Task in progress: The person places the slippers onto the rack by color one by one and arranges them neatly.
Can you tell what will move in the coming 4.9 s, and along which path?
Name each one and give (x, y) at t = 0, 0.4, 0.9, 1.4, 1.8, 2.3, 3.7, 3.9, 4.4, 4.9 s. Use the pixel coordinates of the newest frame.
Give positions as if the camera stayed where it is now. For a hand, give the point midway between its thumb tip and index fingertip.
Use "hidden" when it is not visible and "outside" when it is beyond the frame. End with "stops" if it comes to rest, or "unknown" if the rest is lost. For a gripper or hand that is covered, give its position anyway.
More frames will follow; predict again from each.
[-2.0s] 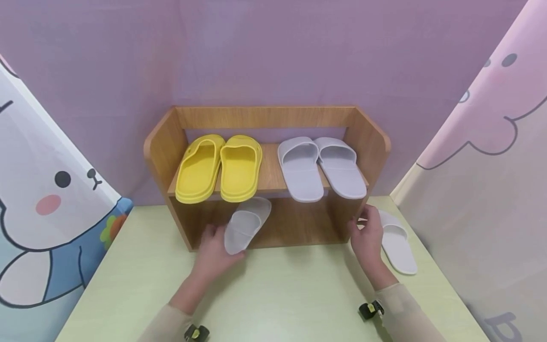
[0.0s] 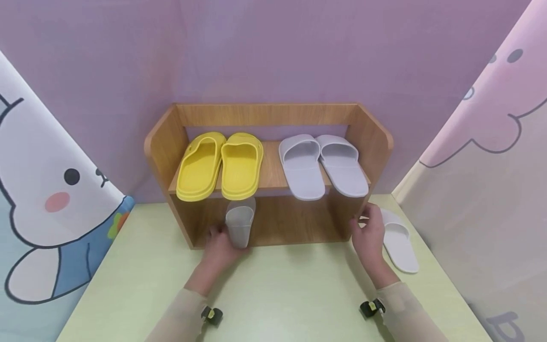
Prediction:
left hand: (236, 239) (236, 238) (234, 238) (210, 243) (182, 235) (180, 220) stops
right hand: (357, 212) (357, 212) (357, 212) (357, 213) (357, 213) (356, 213) (393, 239) (399, 243) (401, 249) (400, 253)

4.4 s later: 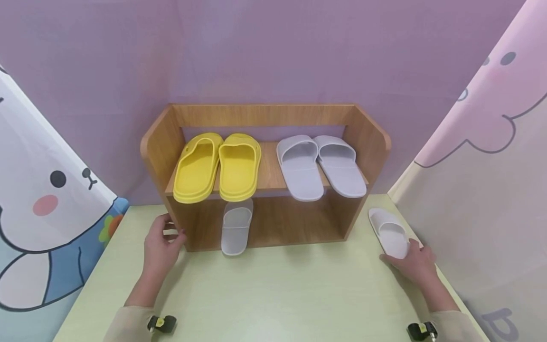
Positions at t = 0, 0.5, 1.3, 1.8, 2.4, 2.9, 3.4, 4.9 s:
white slipper: (391, 235) (391, 235) (392, 222) (394, 209) (397, 202) (402, 199) (402, 201) (344, 217)
right hand: (398, 249) (397, 253) (396, 240) (395, 229) (396, 224) (399, 222) (398, 225) (351, 237)

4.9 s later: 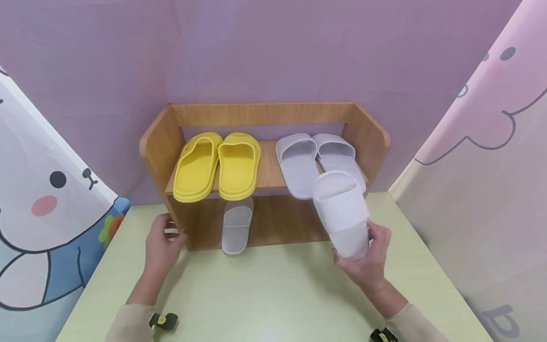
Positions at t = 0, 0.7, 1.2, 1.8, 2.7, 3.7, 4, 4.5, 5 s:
white slipper: (343, 215) (313, 226) (296, 235) (283, 237) (279, 221) (273, 213) (271, 215) (268, 220) (266, 222)
right hand: (350, 235) (328, 243) (314, 248) (301, 250) (290, 234) (280, 225) (279, 231) (269, 237) (265, 239)

